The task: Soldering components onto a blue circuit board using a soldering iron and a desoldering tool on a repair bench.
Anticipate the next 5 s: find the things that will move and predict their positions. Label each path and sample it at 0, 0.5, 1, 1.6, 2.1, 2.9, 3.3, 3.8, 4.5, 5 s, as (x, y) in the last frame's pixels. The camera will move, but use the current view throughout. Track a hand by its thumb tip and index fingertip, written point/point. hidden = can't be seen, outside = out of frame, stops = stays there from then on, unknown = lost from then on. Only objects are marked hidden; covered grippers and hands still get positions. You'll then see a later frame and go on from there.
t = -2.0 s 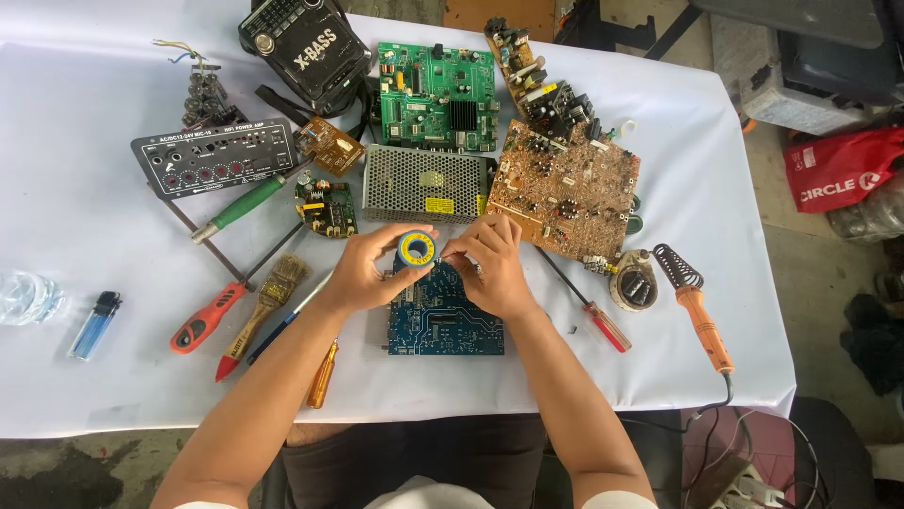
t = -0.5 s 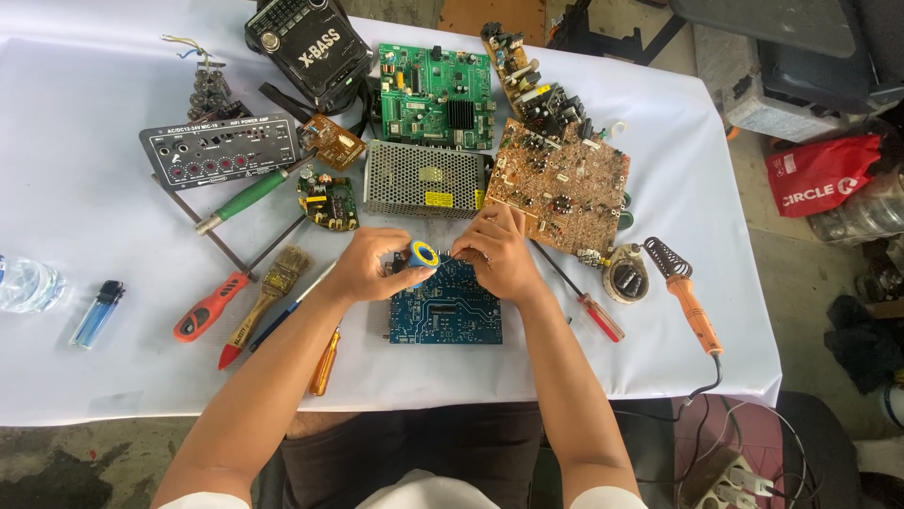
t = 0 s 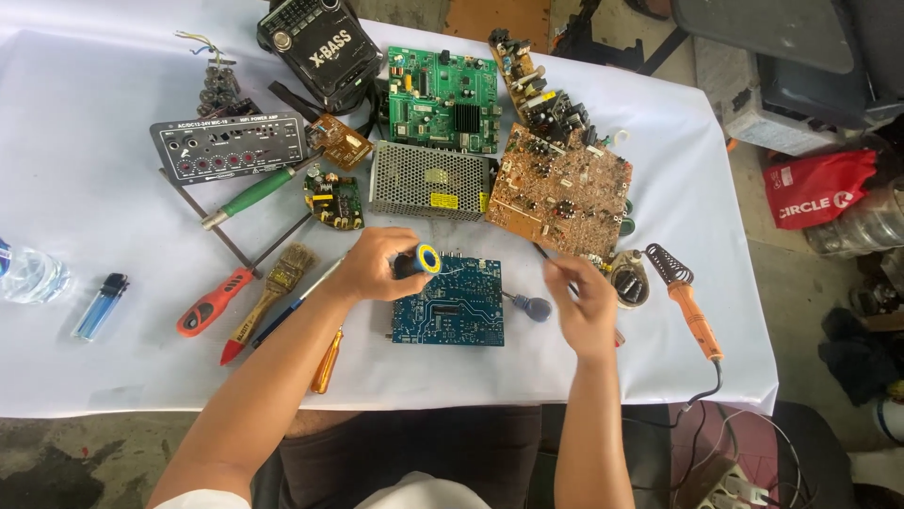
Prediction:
blue and yellow solder spool: (420, 260) (418, 258) (415, 259) (407, 248) (402, 242) (397, 240) stops
orange-handled soldering iron: (688, 308) (691, 311) (731, 392) (526, 215) (507, 223) (501, 231) (496, 231) stops
left hand: (430, 279)/(418, 274) (427, 274)/(418, 269) (427, 279)/(412, 271) (422, 262)/(401, 258) (419, 255)/(397, 252) (413, 250)/(394, 249) stops
right hand: (551, 268)/(547, 267) (697, 313)/(711, 305) (770, 416)/(740, 401) (558, 206)/(540, 201) (518, 215)/(514, 215) (519, 224)/(510, 223) (514, 220)/(504, 218) (504, 221)/(497, 219) stops

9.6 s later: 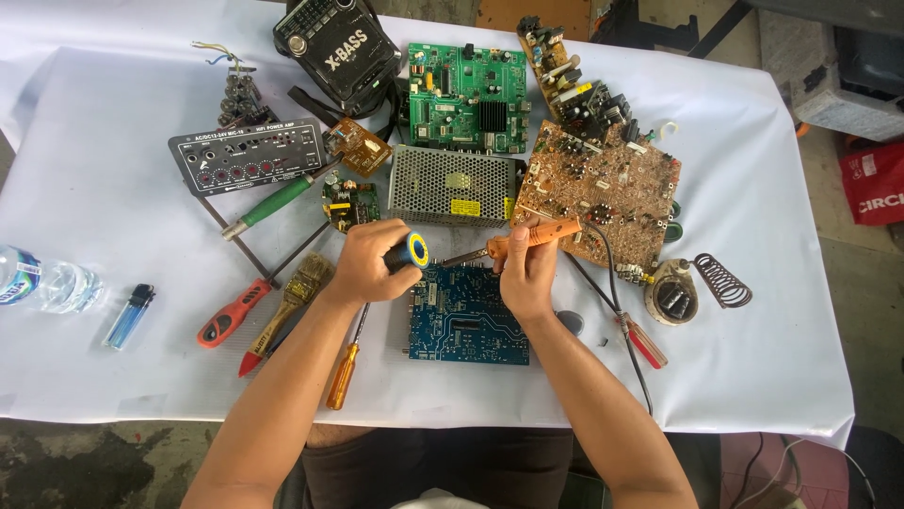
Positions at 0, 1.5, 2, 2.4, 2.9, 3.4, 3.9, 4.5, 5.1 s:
right hand: (524, 232)/(517, 231) (523, 232)/(517, 232) (522, 231)/(515, 232) (523, 232)/(515, 232) (522, 231)/(515, 232) (527, 231)/(518, 229) (543, 228)/(530, 229) stops

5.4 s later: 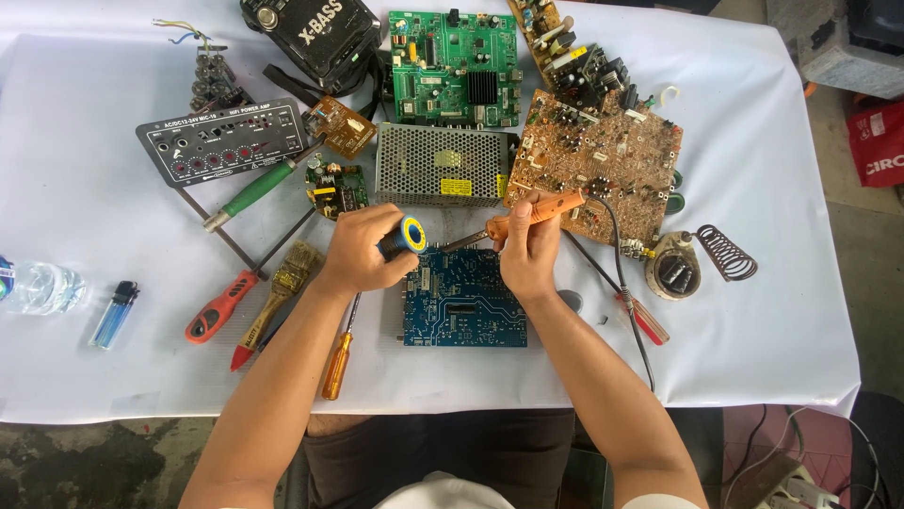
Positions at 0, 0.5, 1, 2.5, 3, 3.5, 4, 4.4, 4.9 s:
left hand: (421, 250)/(407, 245) (420, 249)/(405, 244) (422, 248)/(407, 243) (436, 258)/(416, 249) stops

